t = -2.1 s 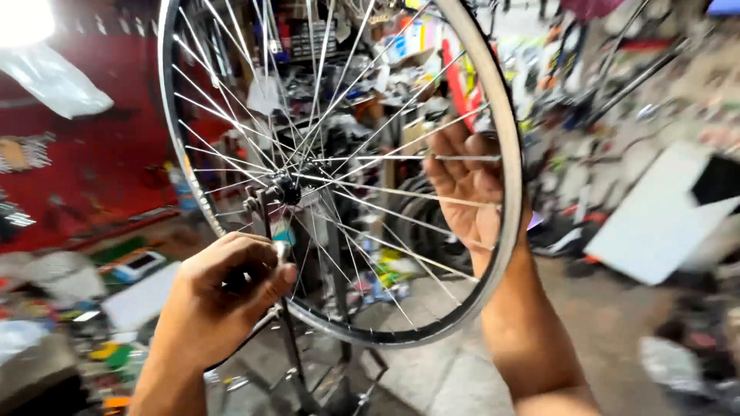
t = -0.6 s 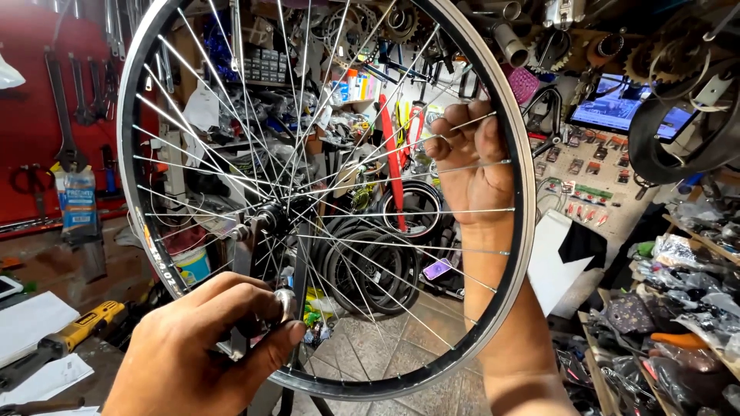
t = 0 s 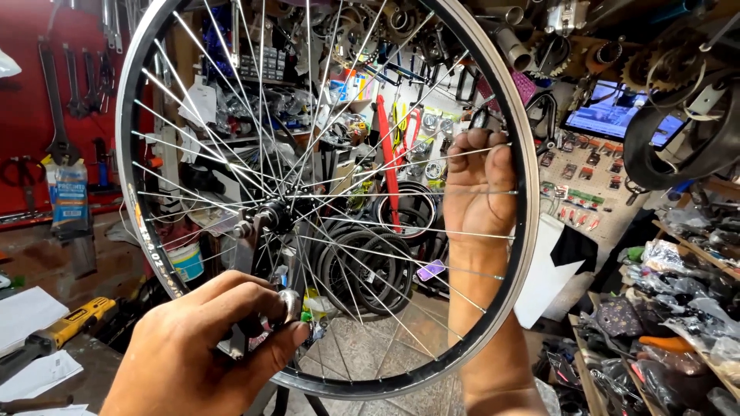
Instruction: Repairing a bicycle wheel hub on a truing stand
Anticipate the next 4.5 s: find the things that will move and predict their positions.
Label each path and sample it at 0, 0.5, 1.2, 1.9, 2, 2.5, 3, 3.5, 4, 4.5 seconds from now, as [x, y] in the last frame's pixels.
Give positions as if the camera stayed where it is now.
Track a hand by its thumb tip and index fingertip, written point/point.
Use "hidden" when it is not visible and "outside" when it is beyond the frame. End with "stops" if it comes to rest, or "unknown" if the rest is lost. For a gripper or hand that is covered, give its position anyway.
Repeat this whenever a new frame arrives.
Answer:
spoked bicycle wheel: [296, 206] [293, 207] [297, 205] [299, 208] [298, 207] [305, 214] [315, 213] [309, 207] [293, 204] [288, 206]
round metal spoke wrench: [290, 305] [288, 306] [291, 301] [288, 298] [287, 298] [491, 216] [508, 194] [508, 184] [498, 184] [495, 191]
left hand: [305, 332]/[282, 326] [300, 332]/[280, 323] [300, 325]/[277, 327] [299, 323]/[278, 325] [298, 322]/[278, 321] [502, 243]/[483, 197] [519, 210]/[508, 174] [517, 215]/[506, 155] [505, 207]/[482, 184] [499, 204]/[487, 177]
right hand: [501, 156]/[492, 138] [480, 176]/[485, 154] [484, 109]/[470, 94] [493, 142]/[485, 123] [493, 150]/[486, 137] [546, 195]/[496, 161] [540, 236]/[517, 167] [537, 228]/[526, 161] [527, 230]/[514, 171] [520, 231]/[519, 171]

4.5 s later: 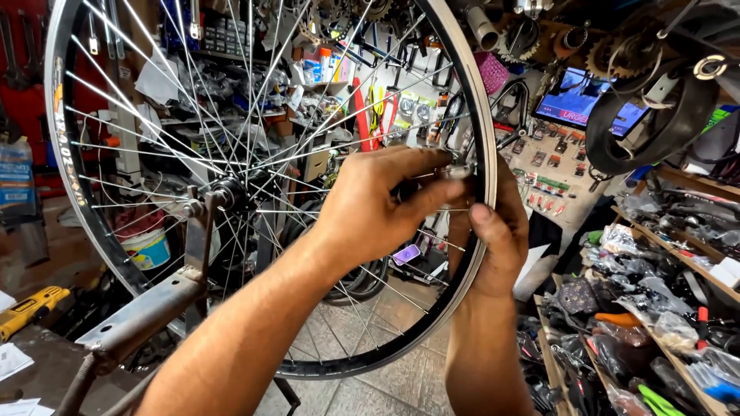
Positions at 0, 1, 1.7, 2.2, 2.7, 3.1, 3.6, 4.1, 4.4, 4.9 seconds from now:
spoked bicycle wheel: [252, 186] [251, 189] [264, 187] [289, 186] [282, 189] [291, 192] [284, 192] [264, 185] stops
round metal spoke wrench: [456, 172] [451, 195] [537, 20] [518, 0] [512, 95] [478, 143] [478, 152] [475, 155] [474, 151] [472, 148]
left hand: [459, 185]/[449, 159] [457, 214]/[463, 190] [528, 52]/[525, 12] [515, 33]/outside [532, 116]/[500, 89] [487, 168]/[480, 125] [477, 173]/[474, 116] [480, 143]/[454, 161] [467, 153]/[452, 131] [470, 163]/[456, 124]
right hand: [479, 211]/[480, 154] [496, 207]/[487, 127] [466, 149]/[454, 125] [474, 130]/[464, 115] [524, 165]/[472, 119] [499, 201]/[482, 131] [502, 204]/[503, 133] [492, 205]/[493, 130] [491, 203]/[497, 126] [491, 204]/[502, 130]

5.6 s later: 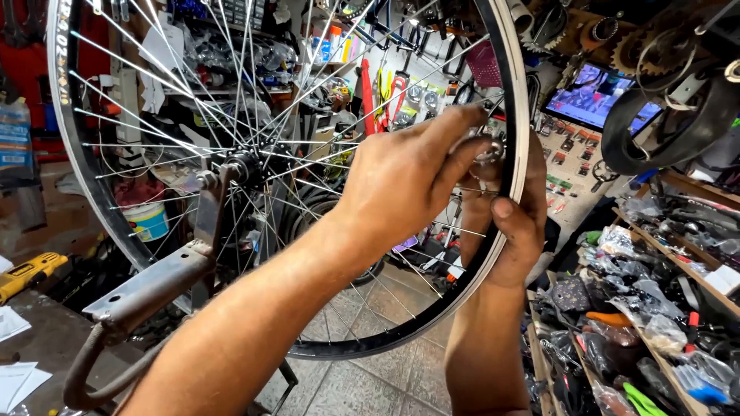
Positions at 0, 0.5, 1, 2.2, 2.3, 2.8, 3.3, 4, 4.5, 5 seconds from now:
spoked bicycle wheel: [264, 162] [262, 159] [264, 159] [303, 161] [303, 164] [293, 163] [276, 156] [266, 157] stops
round metal spoke wrench: [487, 149] [482, 152] [481, 156] [488, 162] [494, 161] [506, 165] [501, 162] [496, 151] [487, 156] [491, 164]
left hand: [484, 145]/[471, 118] [492, 172]/[479, 143] [487, 182]/[477, 120] [498, 179]/[484, 145] [502, 186]/[492, 138] [499, 166]/[493, 135] [497, 170]/[486, 143] [496, 159]/[468, 181] [498, 171]/[465, 149] [492, 162]/[461, 156]
right hand: [498, 207]/[523, 126] [498, 214]/[527, 127] [493, 212]/[513, 129] [514, 208]/[507, 131] [516, 209]/[514, 129] [518, 212]/[523, 137] [512, 206]/[521, 139] [512, 205]/[515, 141] [514, 203]/[511, 145] [512, 205]/[508, 150]

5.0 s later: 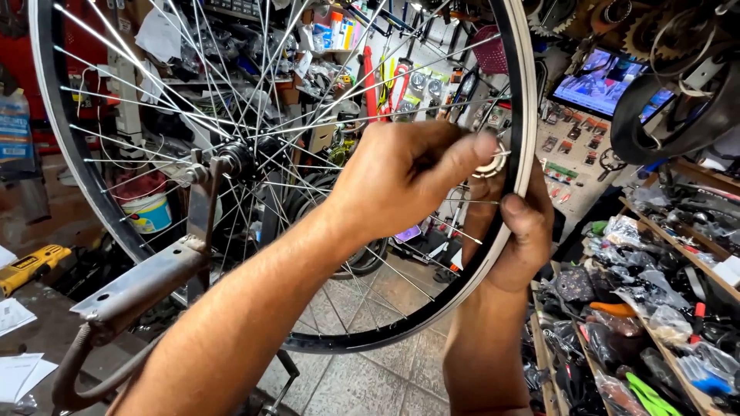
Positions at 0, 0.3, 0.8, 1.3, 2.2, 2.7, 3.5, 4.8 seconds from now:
spoked bicycle wheel: [252, 154] [253, 153] [259, 151] [273, 151] [280, 154] [262, 150] [247, 148] [251, 146]
round metal spoke wrench: [489, 159] [487, 161] [484, 168] [473, 201] [491, 131] [490, 133] [478, 129] [478, 140]
left hand: [490, 159]/[458, 150] [484, 157]/[477, 137] [493, 184]/[484, 148] [481, 227]/[481, 169] [503, 155]/[497, 103] [485, 133]/[481, 98] [490, 142]/[459, 118] [473, 128]/[454, 124]
right hand: [513, 202]/[508, 143] [507, 205]/[512, 143] [509, 208]/[515, 143] [531, 149]/[524, 82] [523, 175]/[517, 92] [518, 174]/[519, 102] [506, 177]/[516, 98] [503, 184]/[528, 102]

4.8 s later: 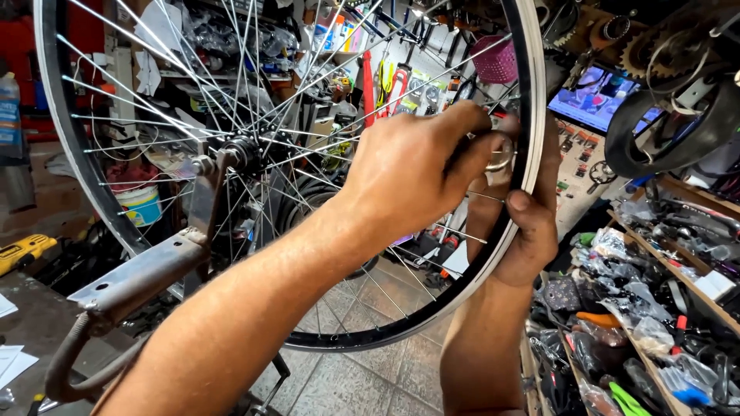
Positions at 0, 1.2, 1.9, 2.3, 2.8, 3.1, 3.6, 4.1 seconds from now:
spoked bicycle wheel: [261, 148] [263, 139] [286, 145] [324, 155] [325, 152] [294, 144] [267, 142] [268, 140]
round metal spoke wrench: [496, 154] [490, 160] [492, 217] [502, 174] [514, 168] [506, 164] [497, 165] [497, 170]
left hand: [492, 142]/[471, 136] [495, 176]/[488, 134] [506, 233]/[498, 188] [517, 209]/[506, 154] [515, 201]/[507, 142] [503, 158]/[489, 144] [497, 151]/[479, 153] [494, 143]/[458, 166]
right hand: [516, 198]/[542, 117] [507, 201]/[512, 138] [519, 188]/[522, 107] [529, 215]/[517, 139] [519, 222]/[526, 146] [515, 217]/[516, 149] [502, 215]/[529, 140] [499, 216]/[515, 149]

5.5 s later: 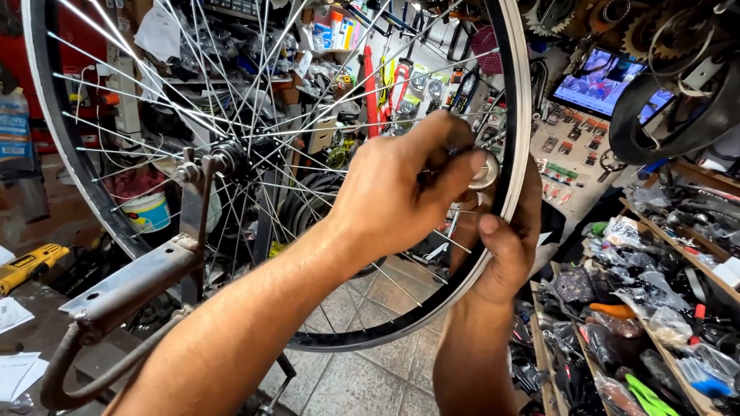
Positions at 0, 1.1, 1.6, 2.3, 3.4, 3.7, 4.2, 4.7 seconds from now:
spoked bicycle wheel: [247, 153] [278, 161] [265, 158] [257, 151] [256, 149] [252, 153] [254, 153] [264, 147]
round metal spoke wrench: [481, 170] [496, 142] [494, 153] [494, 159] [489, 153] [480, 151] [495, 146] [482, 168]
left hand: [477, 164]/[468, 150] [502, 168]/[504, 100] [486, 151]/[475, 127] [501, 155]/[474, 148] [486, 168]/[481, 115] [494, 177]/[465, 136] [495, 162]/[469, 142] [490, 196]/[487, 142]
right hand: [484, 220]/[516, 146] [513, 200]/[527, 102] [512, 201]/[514, 123] [509, 195]/[516, 115] [506, 200]/[510, 138] [505, 201]/[515, 126] [508, 203]/[521, 127] [517, 190]/[524, 108]

